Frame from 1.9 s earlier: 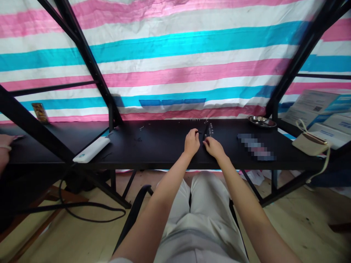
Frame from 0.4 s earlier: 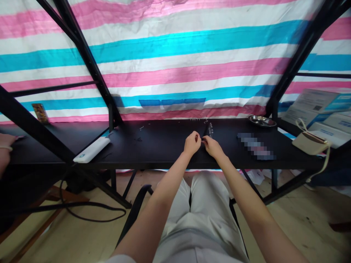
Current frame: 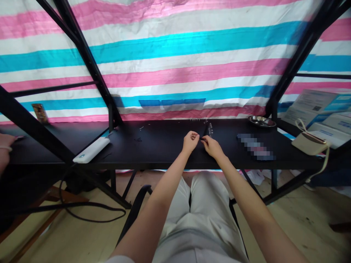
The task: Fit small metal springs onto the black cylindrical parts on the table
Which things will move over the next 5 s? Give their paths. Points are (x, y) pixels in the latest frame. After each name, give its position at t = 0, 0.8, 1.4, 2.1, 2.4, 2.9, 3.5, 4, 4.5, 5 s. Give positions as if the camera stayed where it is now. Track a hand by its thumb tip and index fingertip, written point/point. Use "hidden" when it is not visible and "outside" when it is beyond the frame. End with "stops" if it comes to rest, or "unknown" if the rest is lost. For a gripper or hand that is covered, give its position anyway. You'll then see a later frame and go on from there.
black cylindrical part: (199, 137) (169, 130) (155, 134) (157, 135) stops
left hand: (199, 136)/(198, 136) (173, 133)/(172, 133) (158, 138)/(157, 139) (160, 138)/(158, 140) (161, 138)/(158, 139) (162, 139)/(158, 139) (163, 136)/(160, 137) (163, 138)/(159, 137) (192, 141)/(194, 133) (202, 138)/(205, 135)
right hand: (203, 142)/(201, 139) (202, 143)/(199, 139) (211, 132)/(209, 129) (221, 137)/(219, 135) (220, 137)/(218, 137) (212, 140)/(214, 140) stops

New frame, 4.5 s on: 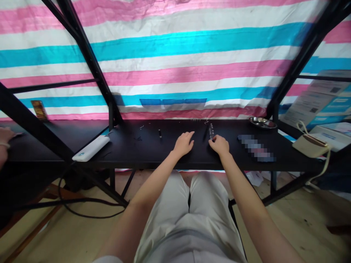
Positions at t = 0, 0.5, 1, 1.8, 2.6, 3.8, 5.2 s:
black cylindrical part: (205, 134) (205, 133) (195, 134) (195, 136) (196, 137) (165, 134) (165, 133)
left hand: (192, 141)/(194, 133) (203, 138)/(205, 135) (191, 134)/(192, 132) (193, 135)/(194, 134) (197, 137)/(195, 135) (168, 136)/(165, 137) (195, 139)/(196, 134)
right hand: (211, 141)/(213, 140) (209, 140)/(212, 140) (203, 140)/(203, 140) (201, 141)/(201, 142) (200, 140)/(199, 139) (198, 143)/(200, 145) (211, 138)/(213, 139)

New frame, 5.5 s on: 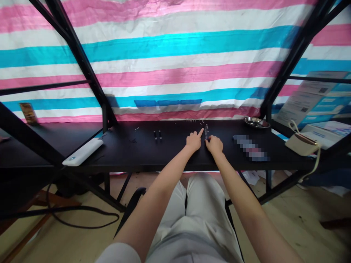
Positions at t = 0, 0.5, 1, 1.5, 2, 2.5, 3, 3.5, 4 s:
black cylindrical part: (201, 133) (192, 137) (182, 138) (184, 136) (187, 135) (189, 138) stops
left hand: (201, 139)/(202, 129) (191, 138)/(192, 137) (182, 139)/(183, 137) (181, 138)/(182, 135) (182, 140)/(186, 131) (184, 142)/(189, 135) (185, 142)/(187, 132) (184, 143)/(190, 135) (184, 143)/(191, 135)
right hand: (206, 140)/(208, 140) (205, 139)/(207, 138) (199, 140)/(199, 139) (192, 140)/(191, 139) (194, 140)/(192, 139) (192, 141)/(192, 140) (189, 140)/(190, 140) stops

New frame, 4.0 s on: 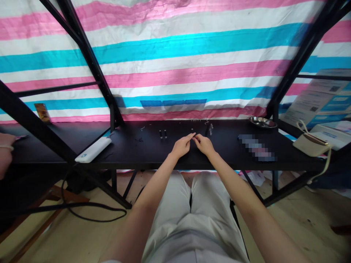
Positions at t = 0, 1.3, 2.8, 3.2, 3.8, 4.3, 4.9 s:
black cylindrical part: (194, 137) (172, 133) stops
black cylindrical part: hidden hidden hidden hidden (195, 134) (187, 138) (185, 136)
left hand: (189, 142)/(196, 134) (175, 141)/(174, 133) (182, 138)/(184, 140) (183, 138)/(185, 140) (187, 140)/(188, 132) (187, 141)/(189, 137) (184, 135)/(183, 133)
right hand: (194, 139)/(195, 139) (194, 141)/(193, 140) (211, 129)/(213, 129) (210, 128)/(208, 128) (196, 134)/(195, 133) (190, 140)/(189, 138) (192, 138)/(190, 136)

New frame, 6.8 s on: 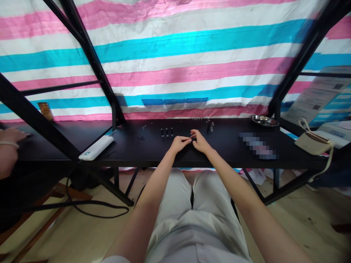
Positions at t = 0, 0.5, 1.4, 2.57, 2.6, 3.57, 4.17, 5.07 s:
black cylindrical part: (192, 140) (189, 137) (183, 133) (177, 131) stops
left hand: (191, 141)/(192, 140) (189, 138)/(188, 136) (184, 136)/(183, 135) (181, 136)/(178, 137) (181, 136)/(178, 137) (185, 139)/(185, 141) (186, 139)/(185, 141) (206, 131)/(209, 124)
right hand: (195, 142)/(191, 131) (194, 139)/(192, 137) (189, 140)/(192, 144) (197, 132)/(198, 134) (200, 130)/(201, 131) unknown

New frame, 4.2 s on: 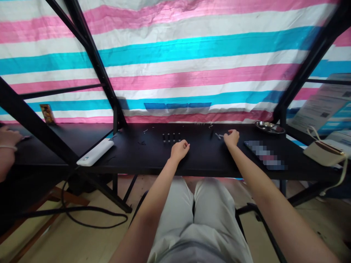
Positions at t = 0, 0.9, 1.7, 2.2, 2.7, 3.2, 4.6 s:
black cylindrical part: (211, 134) (211, 134) (200, 140) (191, 139) (191, 138) (193, 141) (185, 138)
small metal spring: (218, 136) (214, 137) (216, 136) (199, 138) (199, 138) (199, 140) (184, 141)
left hand: (189, 145)/(188, 148) (209, 137)/(213, 130) (200, 141)/(200, 140) (190, 139)/(189, 138) (189, 139)/(188, 137) (194, 141)/(193, 140) (176, 134)/(179, 137)
right hand: (226, 135)/(227, 132) (213, 137)/(217, 137) (217, 138)/(218, 138) (204, 142)/(202, 140) (205, 141)/(202, 140) (204, 142)/(201, 140) (184, 140)/(185, 140)

